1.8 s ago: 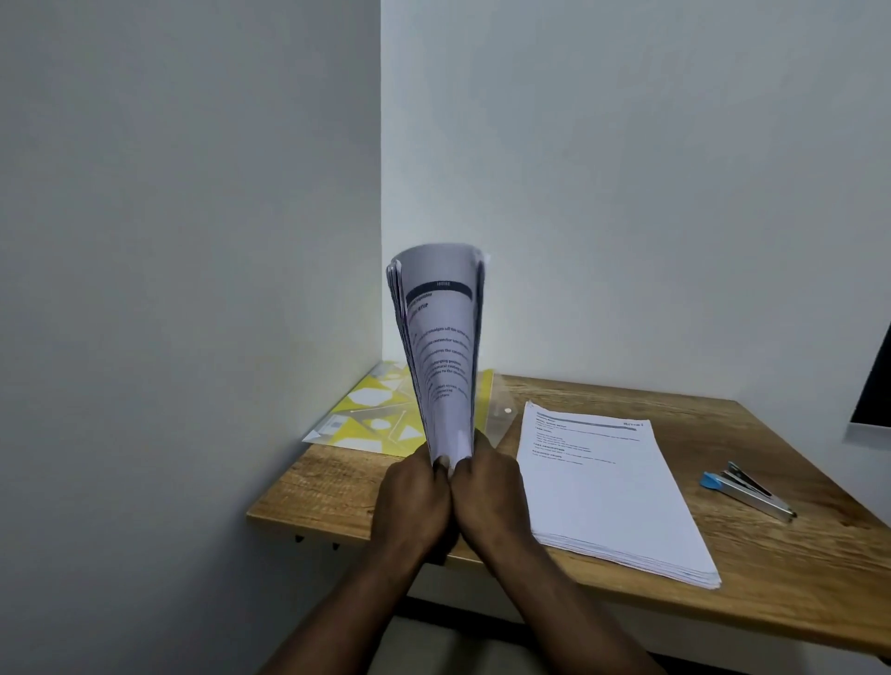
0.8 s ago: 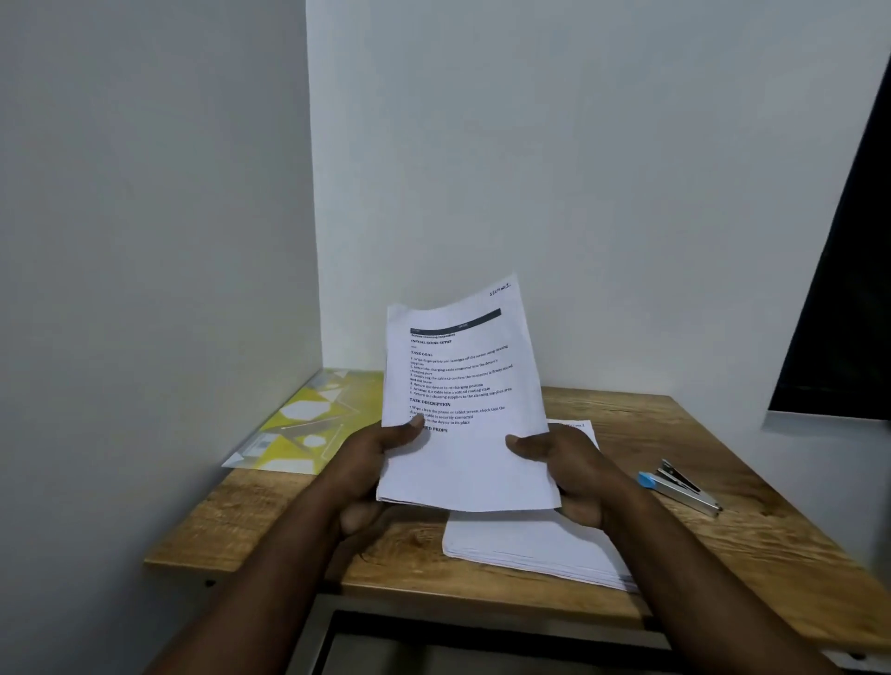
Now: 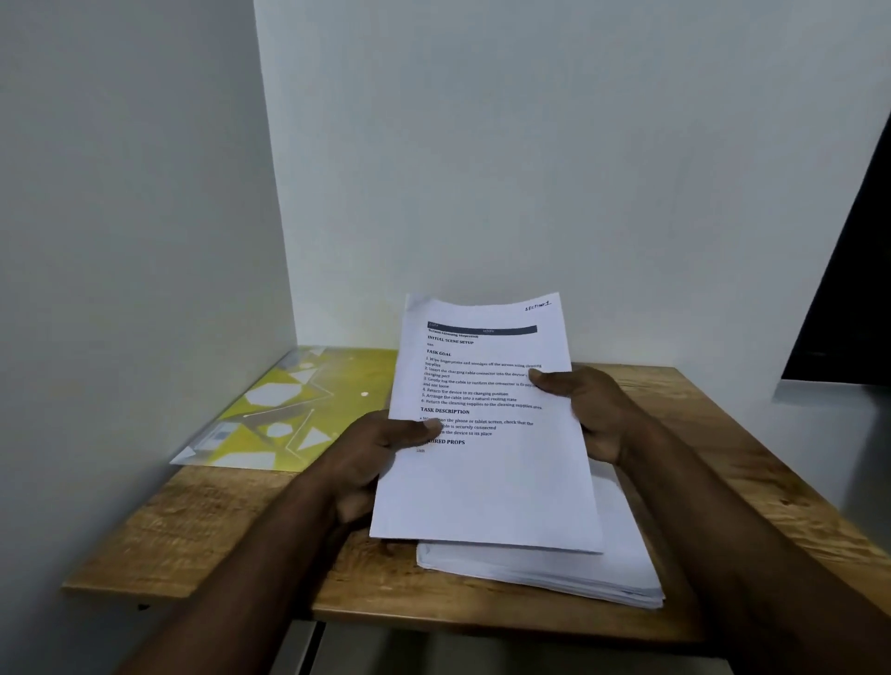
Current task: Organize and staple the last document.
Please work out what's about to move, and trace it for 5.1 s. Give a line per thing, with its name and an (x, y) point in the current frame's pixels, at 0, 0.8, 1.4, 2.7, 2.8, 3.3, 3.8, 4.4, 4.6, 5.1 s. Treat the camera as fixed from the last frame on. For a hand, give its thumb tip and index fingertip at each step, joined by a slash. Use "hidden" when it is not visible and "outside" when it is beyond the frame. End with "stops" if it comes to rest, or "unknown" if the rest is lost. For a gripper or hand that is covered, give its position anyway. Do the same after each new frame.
sheaf of printed pages with dark header bar: (483, 418) (482, 441) (490, 453) (494, 459) (494, 459) (495, 465) (490, 471) (496, 471) (496, 476) (490, 489)
left hand: (434, 431)/(450, 426) (423, 353)/(433, 363) (426, 347)/(435, 342) (435, 354)/(437, 343) (433, 352)/(437, 344) (423, 350)/(433, 346) (422, 362)/(430, 360) (417, 369)/(420, 356) (481, 346)/(482, 327) (511, 365)/(506, 374)

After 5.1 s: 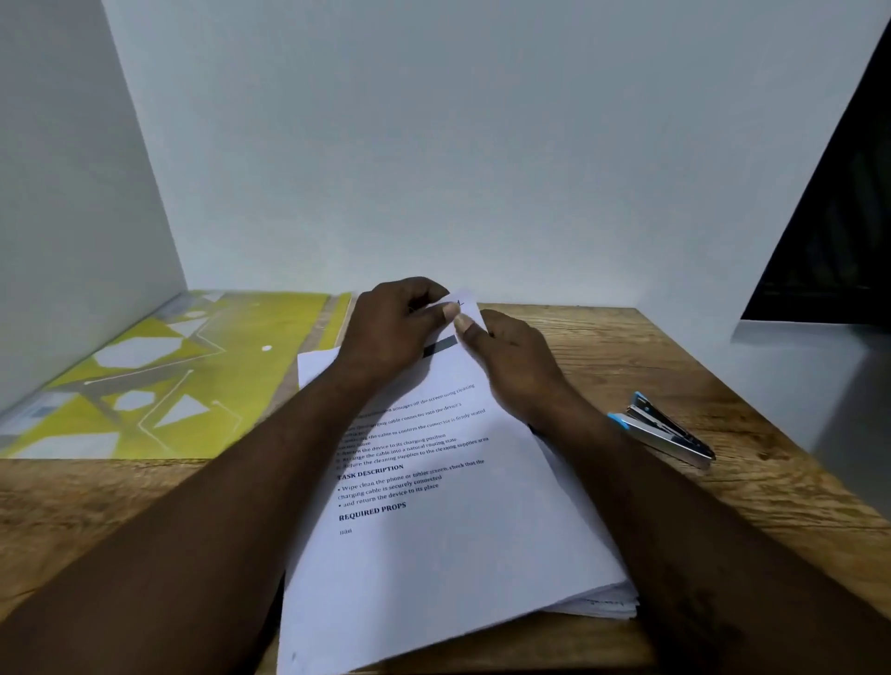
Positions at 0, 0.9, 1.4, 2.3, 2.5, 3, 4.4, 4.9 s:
left hand: (450, 305)/(444, 316) (461, 299)/(469, 302) (439, 285)/(449, 279) (454, 291)/(463, 286) (458, 291)/(475, 273) (453, 304)/(489, 269) (456, 310)/(452, 324) (465, 315)/(455, 339)
right hand: (460, 311)/(452, 332) (480, 316)/(496, 343) (461, 313)/(463, 350) (462, 299)/(469, 331) (471, 305)/(490, 336) (469, 307)/(492, 337) (478, 317)/(495, 346) (517, 290)/(521, 300)

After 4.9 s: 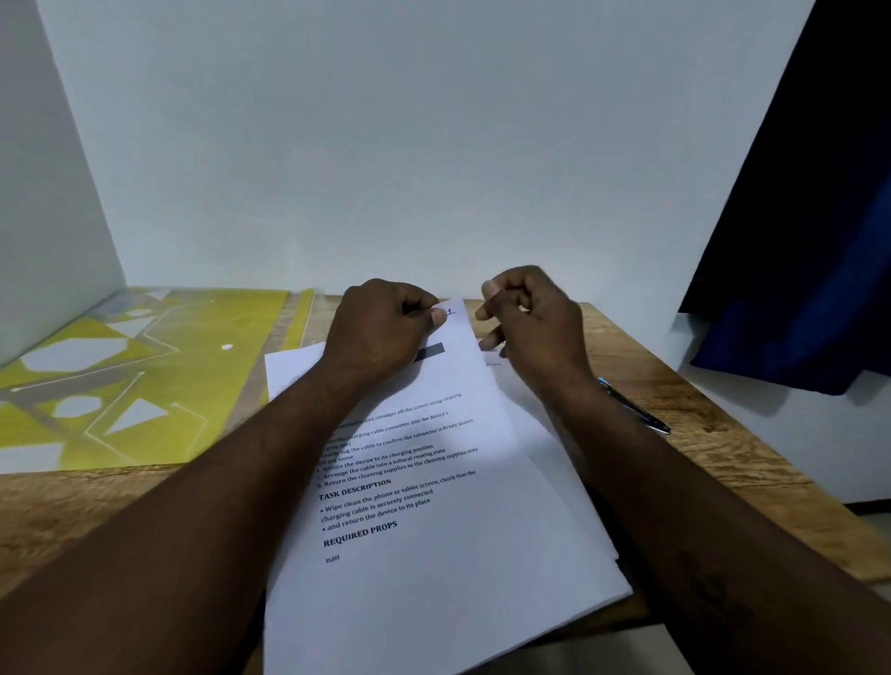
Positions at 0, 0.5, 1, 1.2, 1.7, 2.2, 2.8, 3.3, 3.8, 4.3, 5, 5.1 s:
sheaf of printed pages with dark header bar: (412, 463) (430, 486) (433, 483) (431, 485) (432, 488) (432, 491) (425, 493) stops
small metal stapler with blue tips: (633, 409) (608, 409) (602, 405) (603, 405) (599, 383) (599, 367) (516, 369) (519, 362) stops
left hand: (436, 308)/(428, 332) (486, 343)/(488, 347) (487, 343)/(488, 346) (486, 343)/(487, 348) (485, 345)/(488, 349) (481, 344)/(473, 364) (475, 342)/(477, 347) stops
right hand: (488, 282)/(492, 292) (562, 413)/(584, 391) (573, 412)/(591, 382) (575, 408)/(598, 391) (572, 379)/(586, 369) (613, 328)/(589, 347) (486, 387)/(500, 371) (487, 375)/(508, 340) (490, 373)/(496, 323) (487, 374)/(495, 334) (487, 371)/(496, 332) (484, 374)/(493, 316)

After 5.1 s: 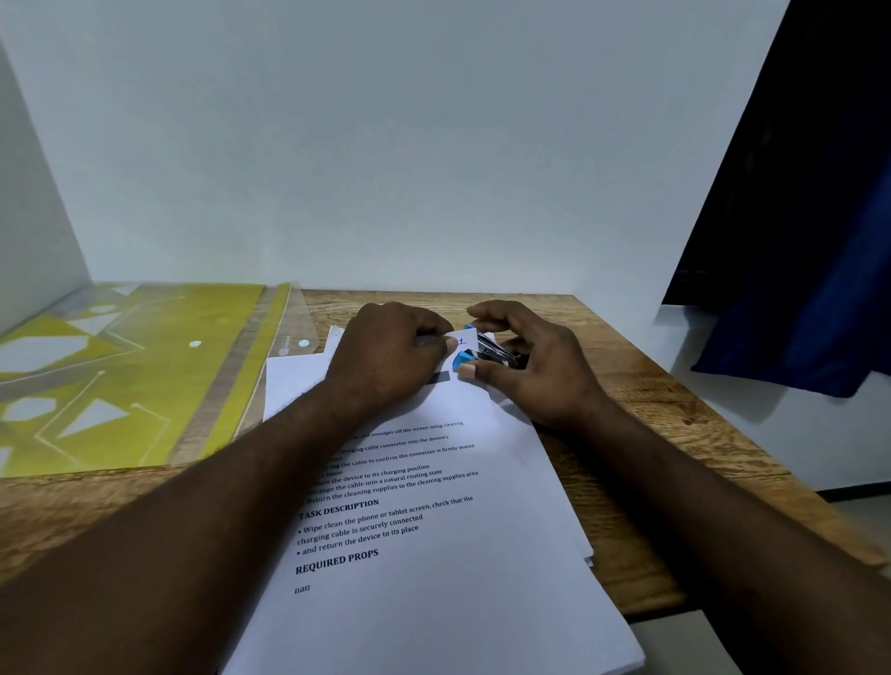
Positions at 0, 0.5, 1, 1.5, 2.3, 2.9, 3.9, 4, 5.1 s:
left hand: (449, 337)/(453, 340) (454, 332)/(458, 336) (460, 331)/(458, 337) (463, 337)/(462, 338) (490, 350)/(478, 339) (452, 343)/(451, 348) (457, 327)/(458, 339) (457, 325)/(458, 338) (450, 321)/(442, 338)
right hand: (462, 369)/(471, 310) (478, 355)/(477, 313) (478, 352)/(477, 313) (475, 351)/(471, 315) (489, 355)/(471, 319) (471, 358)/(488, 338) (472, 350)/(470, 327) (474, 350)/(470, 326) (482, 347)/(485, 316)

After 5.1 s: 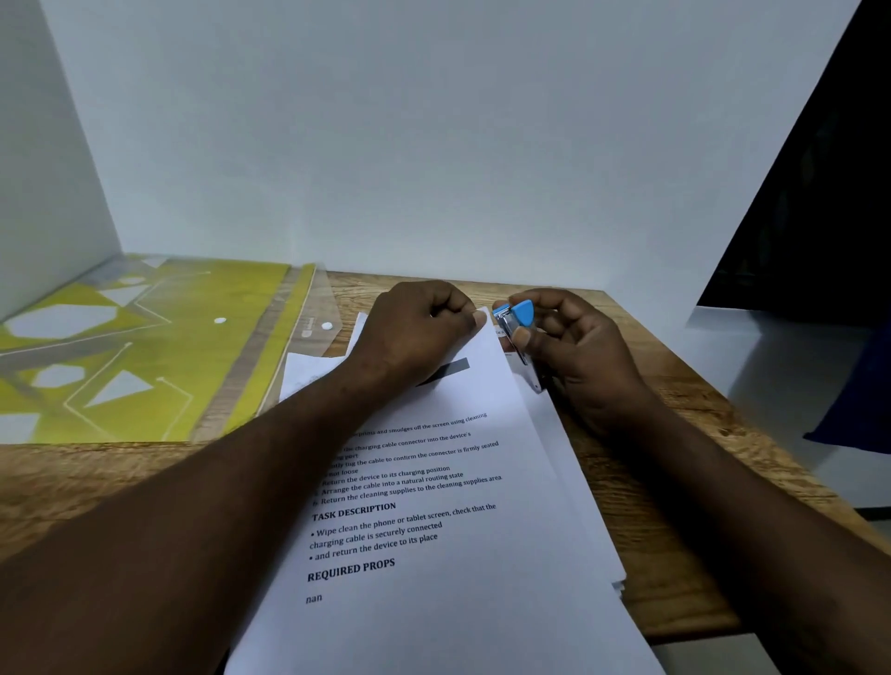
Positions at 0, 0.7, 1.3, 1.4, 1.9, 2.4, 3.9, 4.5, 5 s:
left hand: (479, 312)/(469, 329) (478, 327)/(471, 329) (480, 323)/(481, 323) (480, 326)/(482, 325) (483, 327)/(484, 326) (487, 322)/(483, 324) (505, 334)/(503, 332) (486, 349)/(483, 336) (492, 347)/(481, 334)
right hand: (512, 340)/(516, 308) (503, 357)/(507, 308) (500, 359)/(502, 311) (499, 358)/(502, 312) (499, 356)/(502, 308) (501, 353)/(502, 307) (494, 365)/(514, 320) (494, 361)/(508, 365) (501, 358)/(516, 359)

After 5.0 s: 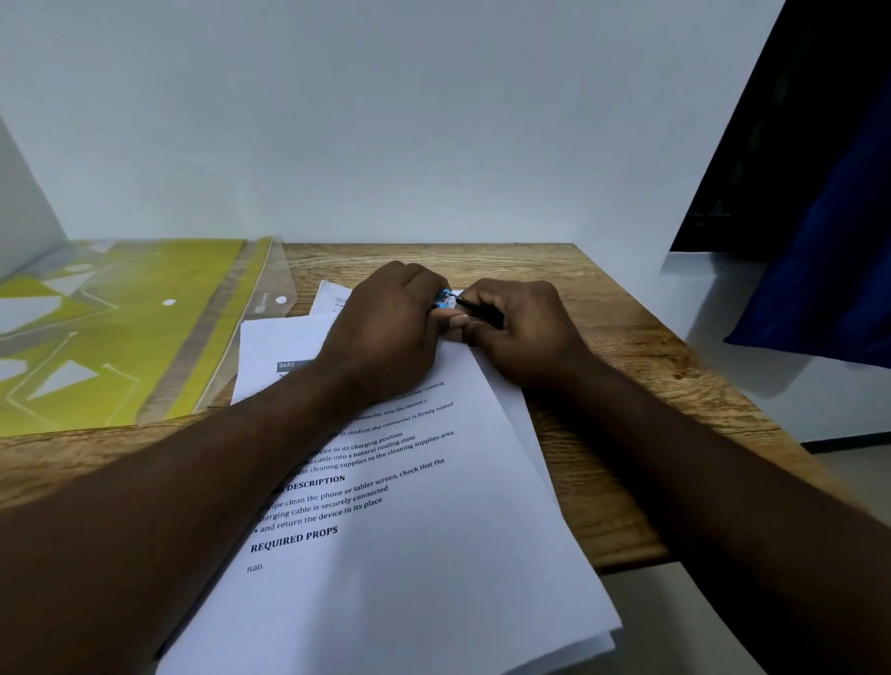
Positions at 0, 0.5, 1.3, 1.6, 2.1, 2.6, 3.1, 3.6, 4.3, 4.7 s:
small metal stapler with blue tips: (471, 312) (466, 306) (458, 310) (458, 304) (457, 297) (458, 306) (458, 288) (491, 277) (536, 310) (546, 313)
left hand: (442, 308)/(433, 296) (450, 307)/(447, 292) (427, 288)/(431, 299) (428, 283)/(431, 297) (422, 283)/(435, 296) (425, 286)/(441, 299) (417, 278)/(425, 290) (423, 278)/(416, 295) stops
right hand: (453, 319)/(467, 319) (444, 321)/(455, 312) (437, 333)/(451, 294) (440, 315)/(449, 280) (445, 300)/(442, 278) (448, 316)/(436, 292) (455, 300)/(456, 273) (489, 279)/(495, 261) (525, 317)/(530, 305) (461, 294)/(474, 299)

